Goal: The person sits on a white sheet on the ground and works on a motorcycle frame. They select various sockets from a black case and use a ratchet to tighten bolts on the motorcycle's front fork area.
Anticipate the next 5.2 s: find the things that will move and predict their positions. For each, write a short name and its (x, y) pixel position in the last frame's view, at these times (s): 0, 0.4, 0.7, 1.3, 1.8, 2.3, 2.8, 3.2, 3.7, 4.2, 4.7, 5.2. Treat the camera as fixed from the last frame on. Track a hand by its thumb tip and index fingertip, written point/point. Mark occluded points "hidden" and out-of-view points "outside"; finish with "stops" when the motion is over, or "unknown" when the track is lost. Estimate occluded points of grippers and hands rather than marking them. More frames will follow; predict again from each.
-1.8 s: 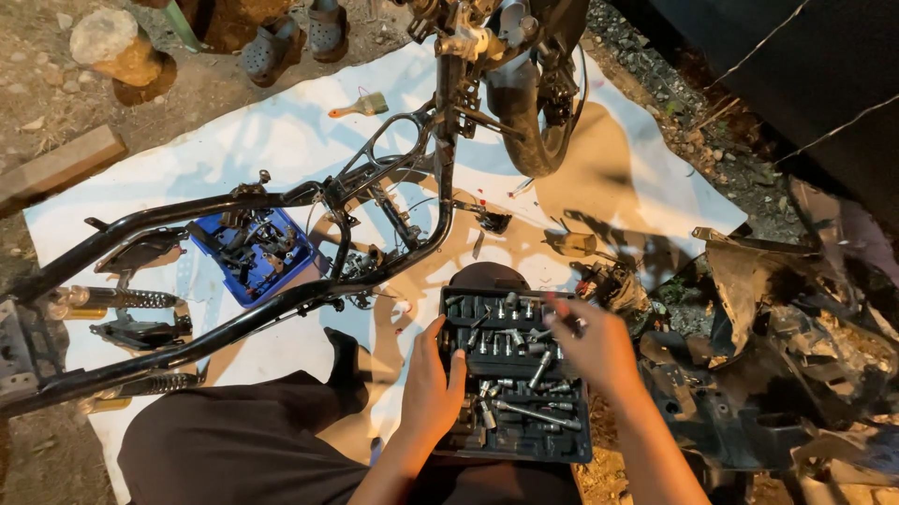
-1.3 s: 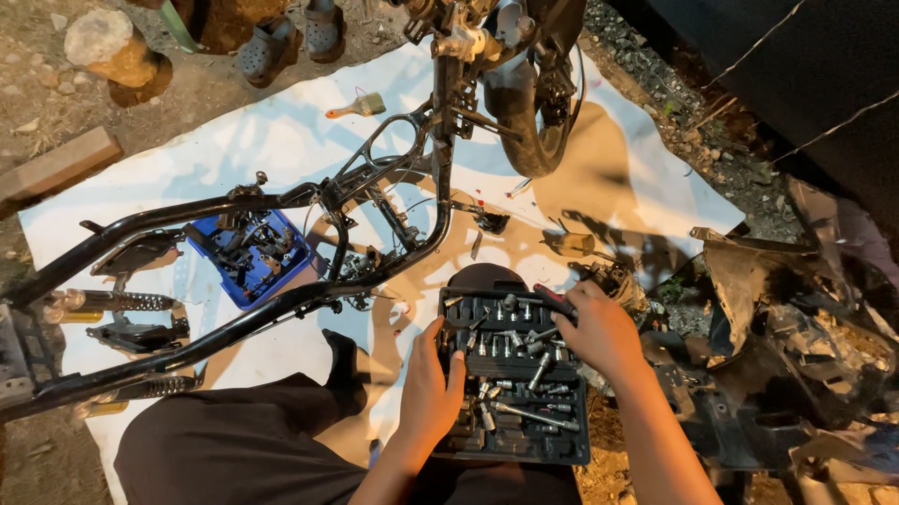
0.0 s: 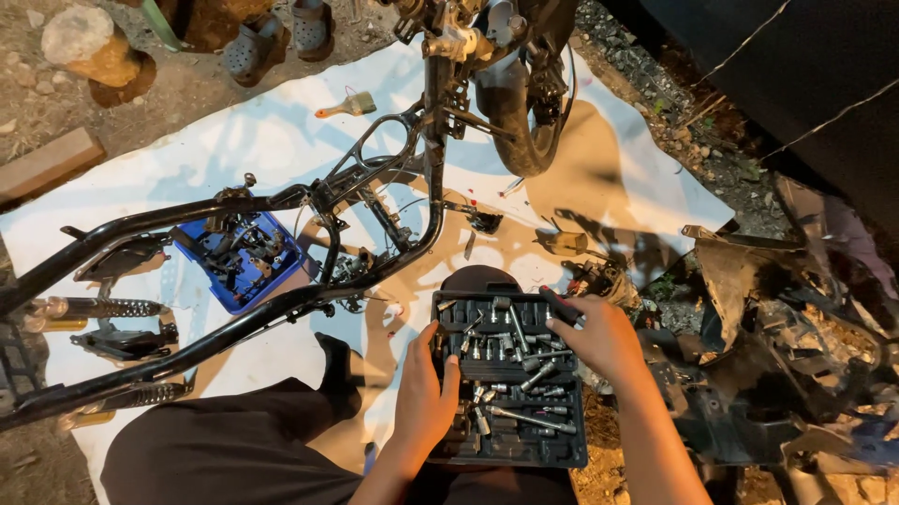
red and black ratchet: (560, 304) (560, 297) (562, 297) (564, 299) (579, 162) (506, 19) (487, 5) (479, 5) (487, 16) (562, 252) (572, 289) (553, 293)
black socket case: (507, 379) (507, 380) (507, 378) (508, 378) (513, 376) (516, 362) (515, 355) (514, 353) (511, 361) (510, 372) stops
right hand: (550, 325)/(563, 306) (543, 324)/(554, 306) (544, 321)/(557, 311) (550, 318)/(558, 308) (552, 170)/(556, 176) (479, 35)/(485, 31) (466, 23)/(473, 22) (466, 13)/(474, 14) (469, 35)/(490, 36) (549, 274)/(545, 266) (557, 307)/(559, 294) (544, 308)/(550, 292)

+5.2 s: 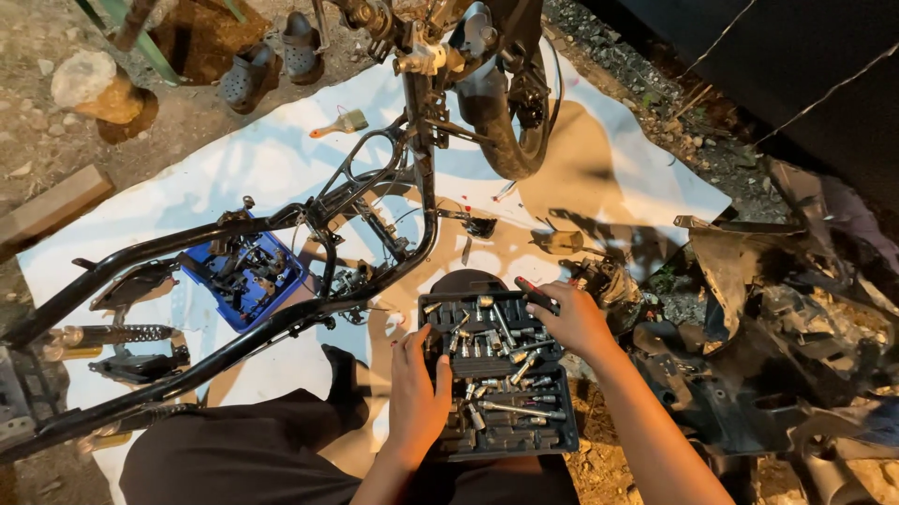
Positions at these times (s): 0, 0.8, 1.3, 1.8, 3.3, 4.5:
red and black ratchet: (537, 295) (546, 313) (542, 310) (555, 298) (523, 306) (523, 284)
right hand: (529, 310)/(535, 293) (531, 316)/(543, 300) (535, 328)/(538, 308) (538, 320)/(536, 306) (508, 329)/(504, 309) (513, 303)/(529, 298)

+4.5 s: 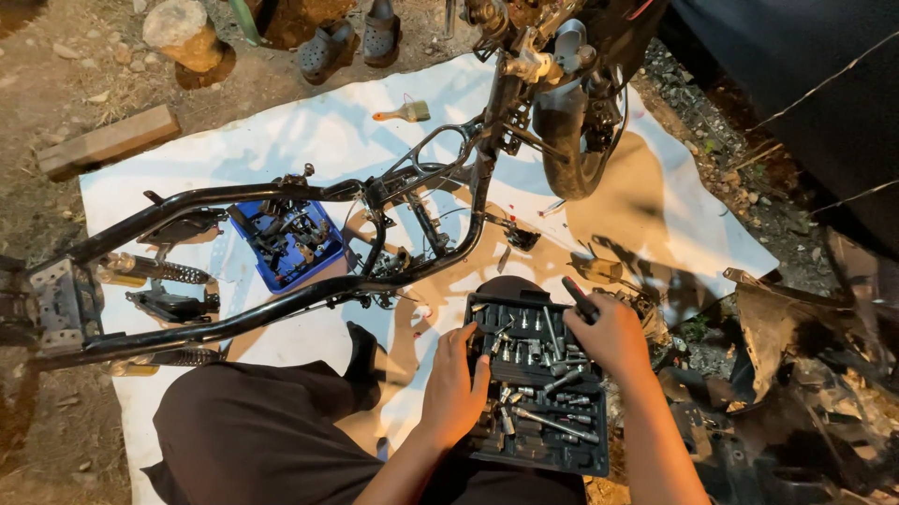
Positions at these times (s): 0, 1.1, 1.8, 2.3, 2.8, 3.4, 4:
red and black ratchet: (580, 299) (530, 309) (532, 308) (583, 247) (603, 112) (577, 32) (573, 28)
black socket case: (535, 384) (534, 385) (533, 384) (536, 379) (541, 374) stops
right hand: (567, 315)/(583, 313) (524, 329)/(530, 304) (527, 328)/(533, 305) (565, 263)/(560, 252) (583, 123)/(581, 120) (550, 52)/(558, 49) (553, 44)/(560, 42)

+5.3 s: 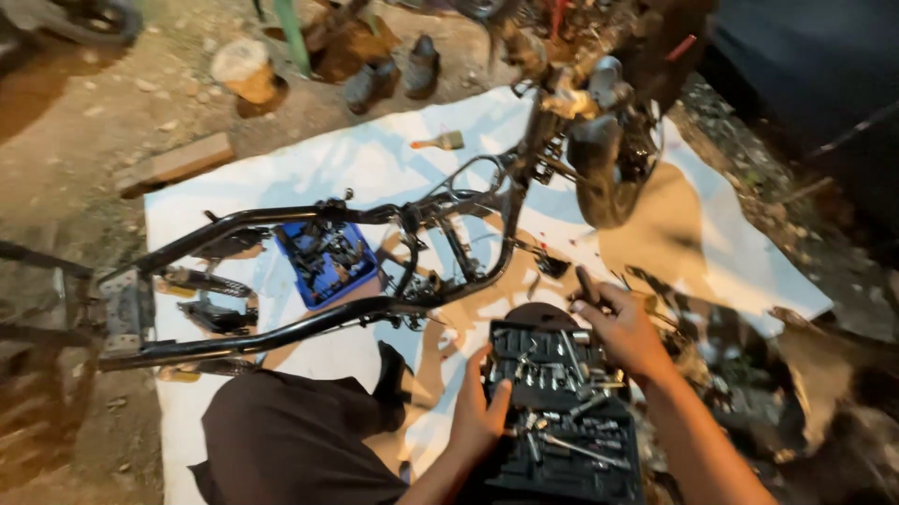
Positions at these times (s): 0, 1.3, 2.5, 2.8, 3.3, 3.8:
red and black ratchet: (589, 289) (553, 334) (558, 328) (558, 328) (562, 326) (553, 324)
right hand: (577, 307)/(576, 301) (548, 346)/(554, 327) (550, 348)/(558, 329) (551, 348)/(559, 318) (552, 348)/(558, 324) (546, 345)/(553, 320)

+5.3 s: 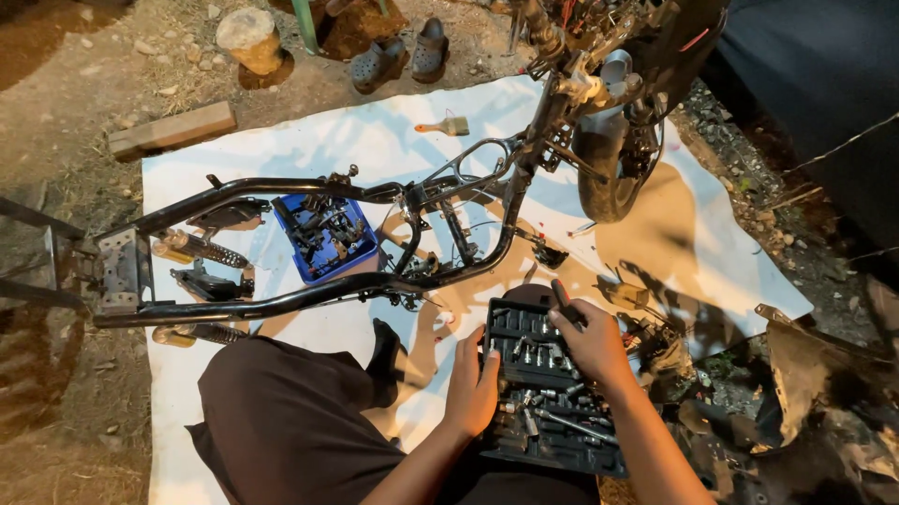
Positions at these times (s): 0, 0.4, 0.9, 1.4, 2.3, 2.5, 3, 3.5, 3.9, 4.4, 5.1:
red and black ratchet: (566, 303) (540, 330) (556, 321) (549, 324) (549, 318) (542, 322) (515, 342) (505, 337) (508, 339) (506, 350) (509, 341)
left hand: (494, 355)/(483, 327) (512, 370)/(506, 336) (516, 373)/(509, 361) (517, 377)/(511, 370) (503, 363)/(479, 329) (493, 358)/(478, 329) (485, 355)/(487, 332) stops
right hand: (553, 316)/(557, 315) (540, 349)/(533, 323) (543, 338)/(543, 324) (541, 342)/(545, 323) (539, 332)/(548, 317) (533, 338)/(543, 323) (514, 358)/(519, 345) (511, 353)/(505, 332) (510, 356)/(504, 339) (512, 366)/(508, 350) (512, 358)/(511, 343)

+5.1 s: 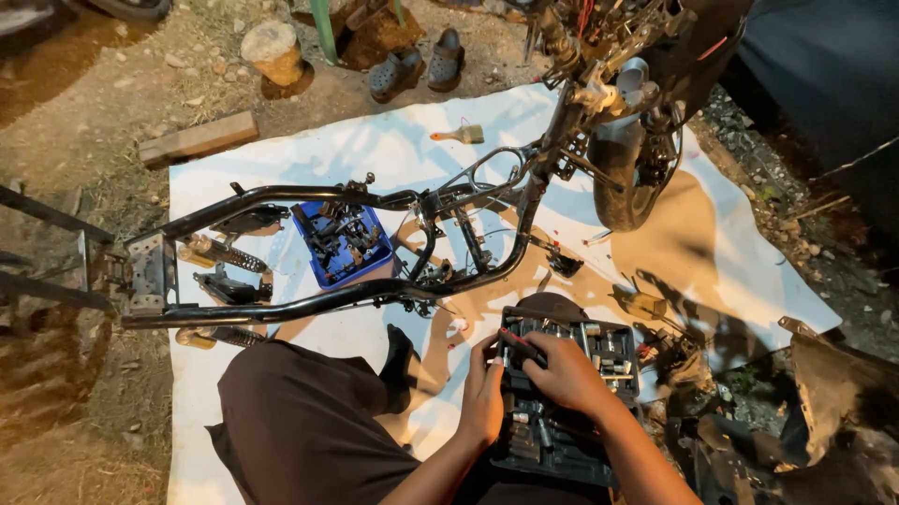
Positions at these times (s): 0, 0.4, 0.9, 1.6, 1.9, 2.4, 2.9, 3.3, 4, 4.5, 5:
red and black ratchet: (523, 346) (525, 341) (522, 348) (516, 352) (515, 351) (521, 349) (520, 349) (520, 347) (520, 347) (520, 343) (544, 332)
right hand: (525, 363)/(524, 349) (525, 359)/(526, 341) (519, 364)/(525, 348) (522, 369)/(526, 350) (524, 373)/(520, 345) (523, 366)/(524, 348) (520, 369)/(524, 354) (521, 366)/(523, 344) (521, 358)/(529, 347) (517, 361)/(527, 346) (533, 346)/(541, 329)

